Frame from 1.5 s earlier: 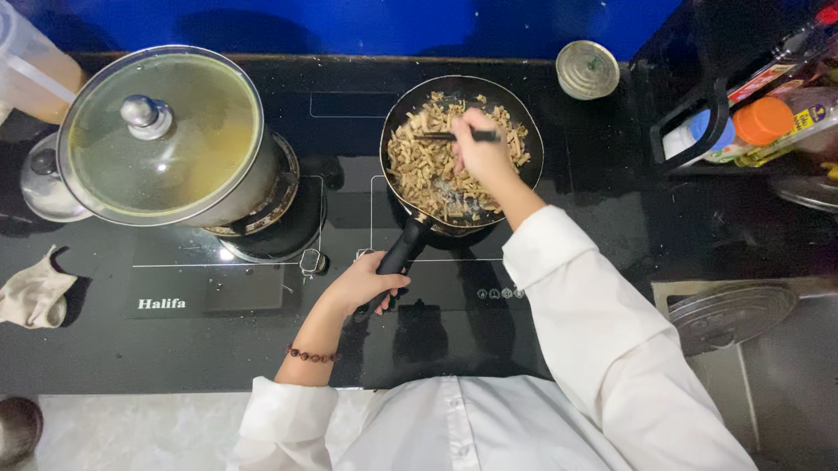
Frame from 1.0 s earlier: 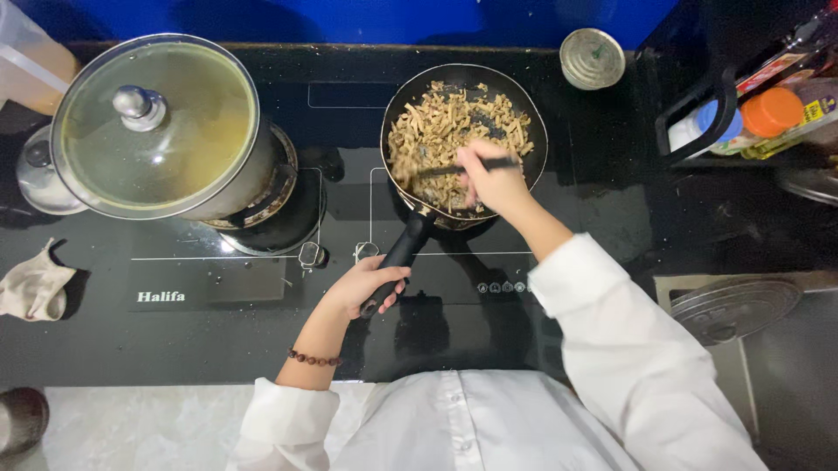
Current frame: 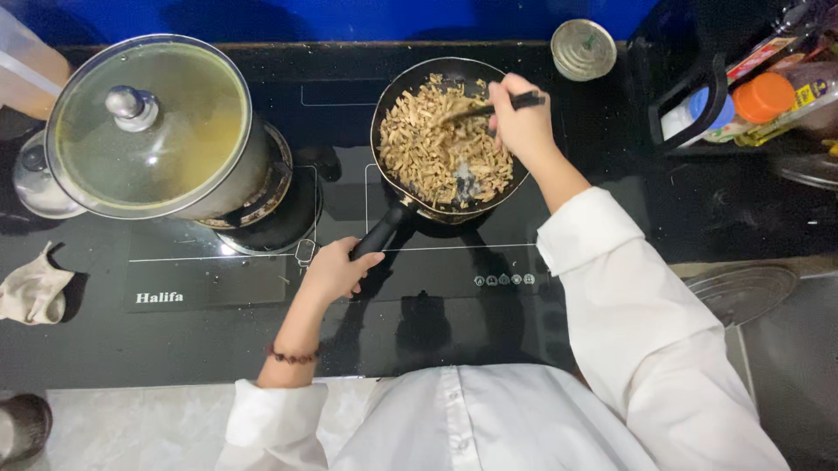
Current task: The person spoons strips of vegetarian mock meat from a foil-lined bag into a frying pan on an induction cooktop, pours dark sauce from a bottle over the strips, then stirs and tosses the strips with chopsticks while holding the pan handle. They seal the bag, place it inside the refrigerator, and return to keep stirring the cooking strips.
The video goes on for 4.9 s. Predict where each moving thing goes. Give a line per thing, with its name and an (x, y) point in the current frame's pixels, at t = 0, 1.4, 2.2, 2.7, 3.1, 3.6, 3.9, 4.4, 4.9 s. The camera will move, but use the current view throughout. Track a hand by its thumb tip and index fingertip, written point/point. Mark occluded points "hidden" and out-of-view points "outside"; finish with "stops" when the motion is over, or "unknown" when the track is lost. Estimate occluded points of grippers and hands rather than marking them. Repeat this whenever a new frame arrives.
pair of black chopsticks: (492, 109) (516, 74) (554, 166) (454, 132) (519, 81) (486, 83) (542, 99) (481, 100) (479, 62)
left hand: (379, 256)/(364, 256) (313, 221)/(288, 222) (349, 230)/(328, 203) (358, 242)/(337, 230) (354, 239)/(332, 227) (298, 248)/(304, 251) (359, 259)/(350, 250) (355, 236)/(337, 219) (364, 235)/(340, 217)
right hand: (490, 90)/(490, 107) (519, 53)/(514, 68) (547, 148)/(544, 163) (452, 123)/(453, 132) (515, 61)/(518, 79) (480, 64)/(480, 79) (547, 75)/(542, 93) (478, 85)/(480, 95) (471, 50)/(469, 64)

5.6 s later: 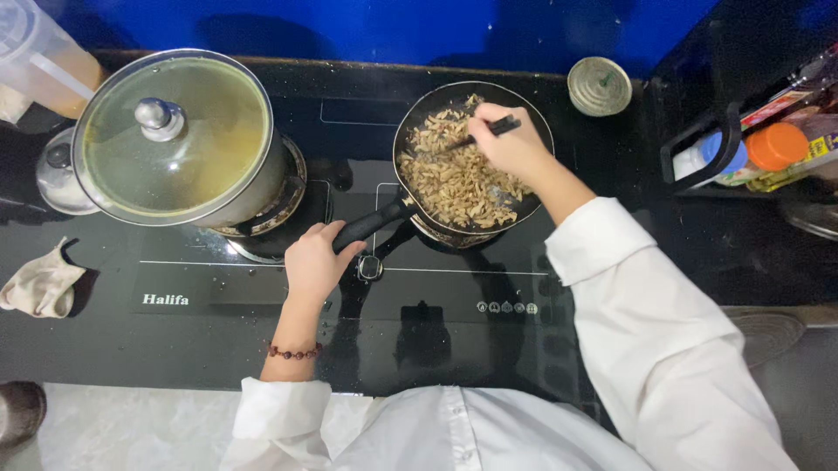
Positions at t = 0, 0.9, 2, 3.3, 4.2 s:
pair of black chopsticks: (479, 135) (512, 152) (462, 126) (610, 112) (517, 142)
mock meat strips: (462, 170) (469, 164) (472, 165) (482, 159) (474, 171)
right hand: (465, 129)/(468, 142) (505, 139)/(504, 152) (457, 111)/(461, 122) (587, 102)/(581, 115) (517, 130)/(519, 140)

